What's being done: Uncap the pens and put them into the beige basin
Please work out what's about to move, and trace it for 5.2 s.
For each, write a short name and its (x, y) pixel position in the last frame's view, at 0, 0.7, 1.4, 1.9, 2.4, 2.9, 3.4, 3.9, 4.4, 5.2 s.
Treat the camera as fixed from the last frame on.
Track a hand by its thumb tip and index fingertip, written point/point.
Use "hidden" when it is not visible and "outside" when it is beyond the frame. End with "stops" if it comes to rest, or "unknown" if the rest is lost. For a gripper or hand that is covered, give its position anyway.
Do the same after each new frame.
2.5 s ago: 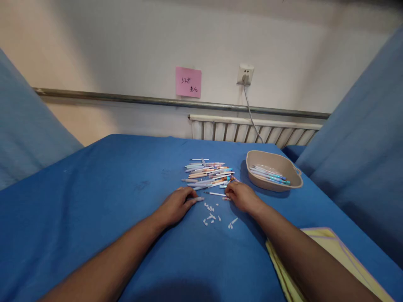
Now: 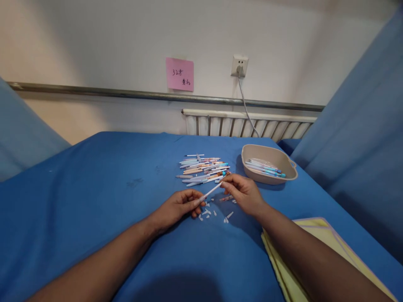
pale pink pen barrel: (207, 195) (207, 201) (198, 188) (196, 188) (201, 187) (203, 190) (205, 192) (204, 201) (205, 203) (206, 204)
pink pen cap: (226, 199) (226, 199) (226, 199) (226, 199) (223, 200) (226, 181) (227, 184) (213, 200) (214, 203) (214, 205)
left hand: (205, 201)/(206, 202) (207, 208)/(208, 210) (199, 195)/(199, 192) (198, 195)/(200, 192) (199, 198)/(199, 194) (199, 197)/(200, 195) (199, 199)/(203, 197) (203, 205)/(209, 203) (205, 206)/(208, 206) (204, 207)/(208, 207)
right hand: (223, 185)/(221, 187) (217, 190)/(218, 192) (236, 183)/(235, 182) (232, 198)/(230, 195) (229, 200)/(228, 200) (231, 181)/(228, 181) (228, 185)/(224, 186) (218, 201)/(215, 201) (218, 205)/(215, 204) (218, 207)/(218, 206)

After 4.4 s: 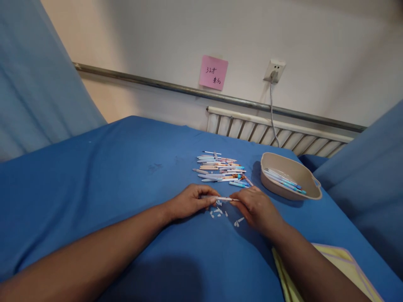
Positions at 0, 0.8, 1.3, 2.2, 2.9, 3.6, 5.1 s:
pale pink pen barrel: (220, 199) (220, 200) (218, 201) (215, 200) (218, 199) (222, 198) (267, 157)
left hand: (221, 201)/(222, 202) (219, 202)/(222, 203) (220, 203)/(219, 204) (217, 204)/(218, 202) (218, 202)/(217, 203) (216, 197)/(218, 199) (216, 189)/(216, 186)
right hand: (232, 204)/(229, 202) (231, 206)/(231, 204) (229, 205)/(229, 204) (226, 202)/(224, 204) (229, 205)/(229, 200) (247, 180)/(227, 193) (278, 166)/(272, 162)

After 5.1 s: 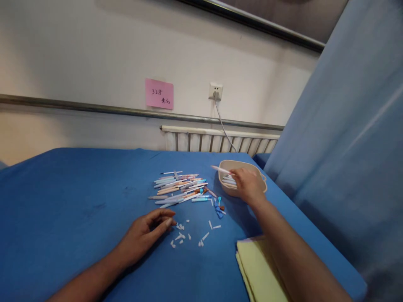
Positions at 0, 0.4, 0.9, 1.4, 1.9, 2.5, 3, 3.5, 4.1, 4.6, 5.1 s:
pale pink pen barrel: (222, 170) (235, 177) (236, 178) (235, 182) (235, 182) (235, 182) (235, 182) (235, 182) (235, 182) (235, 182) hidden
white refill with dark tip: hidden hidden hidden hidden hidden (187, 205) (189, 207) (189, 215) (190, 218) (188, 216) (189, 207)
lavender pen barrel: hidden hidden hidden hidden (175, 204) (170, 204) (169, 204) (159, 208) hidden hidden (156, 202)
left hand: (173, 221)/(175, 216) (174, 221)/(176, 219) (173, 222)/(176, 222) (166, 215)/(170, 212) (167, 211)/(173, 203) (162, 208)/(166, 200) (162, 211)/(168, 210) (162, 209)/(164, 207) (173, 196)/(178, 194) (180, 193)/(179, 192) (167, 206)/(165, 205)
right hand: (232, 177)/(228, 174) (246, 179)/(241, 179) (247, 182)/(243, 181) (242, 168)/(236, 164) (210, 203)/(208, 201) (196, 209)/(191, 206) (197, 209)/(197, 210) (199, 218)/(198, 215) (198, 214)/(197, 213) (201, 217)/(196, 215) (198, 211)/(193, 214)

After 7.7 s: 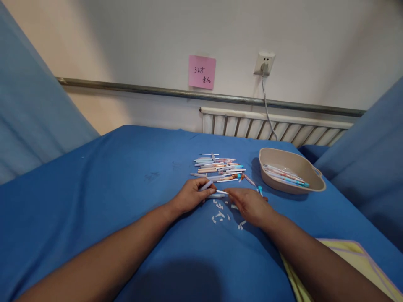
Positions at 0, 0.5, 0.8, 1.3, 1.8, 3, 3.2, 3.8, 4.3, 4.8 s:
white refill with dark tip: (222, 192) (227, 190) (229, 188) (228, 186) (227, 191) (227, 206) (226, 207) (232, 200) (226, 197) (222, 196)
lavender pen barrel: (206, 186) (206, 191) (206, 191) (209, 187) (211, 191) (209, 213) (209, 214) (210, 213) (216, 199) (212, 197)
left hand: (217, 191)/(215, 193) (207, 173)/(217, 181) (212, 184)/(215, 182) (215, 188)/(213, 185) (216, 194)/(215, 192) (225, 206)/(226, 211) (225, 207)/(226, 211) (226, 206)/(228, 207) (224, 204)/(219, 198) (218, 202)/(214, 199)
right hand: (231, 199)/(222, 196) (230, 194)/(224, 196) (232, 193)/(228, 195) (234, 191)/(226, 190) (234, 193)/(226, 191) (232, 195)/(220, 189) (230, 197)/(219, 190) (243, 187)/(225, 185) (227, 199)/(222, 200) (230, 198)/(226, 199)

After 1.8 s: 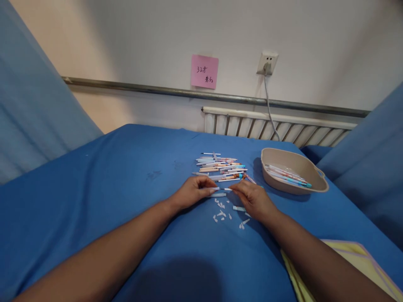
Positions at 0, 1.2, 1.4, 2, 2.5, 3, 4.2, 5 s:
white refill with dark tip: (229, 190) (229, 205) (228, 206) (234, 199) (228, 196) (224, 195) (229, 181) (227, 185)
lavender pen barrel: (213, 190) (212, 211) (211, 212) (212, 211) (218, 198) (214, 195) (207, 188) (200, 184)
left hand: (218, 192)/(217, 190) (227, 205)/(228, 209) (227, 205)/(228, 209) (228, 205)/(230, 206) (226, 203)/(221, 196) (220, 200)/(216, 197) (210, 190)/(209, 189) (201, 186)/(204, 183)
right hand: (236, 192)/(228, 190) (234, 194)/(222, 187) (232, 195)/(221, 189) (245, 186)/(228, 183) (229, 198)/(224, 198) (232, 197)/(228, 198) (237, 187)/(236, 190) (235, 190)/(235, 192)

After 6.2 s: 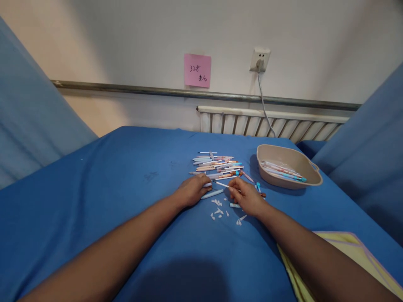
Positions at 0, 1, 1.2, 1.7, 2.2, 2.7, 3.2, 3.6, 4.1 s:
white refill with dark tip: (223, 185) (222, 188) (222, 188) (220, 189) (222, 186) (221, 188) (219, 191) (219, 192) (226, 197)
lavender pen barrel: (207, 185) (201, 181) (201, 181) (202, 182) (203, 183) (205, 186) (208, 191) (210, 192) (217, 197)
left hand: (212, 188)/(211, 190) (209, 185)/(209, 188) (210, 186)/(210, 189) (213, 188)/(212, 188) (206, 186)/(210, 188) (206, 190)/(211, 189) (211, 195)/(216, 192) (213, 195)/(216, 193) (220, 203)/(224, 196)
right hand: (230, 189)/(229, 190) (231, 190)/(230, 192) (231, 191)/(229, 192) (228, 191)/(227, 194) (230, 189)/(229, 191) (230, 191)/(228, 192) (228, 192)/(224, 190) (229, 193)/(224, 193) (222, 200)/(217, 187)

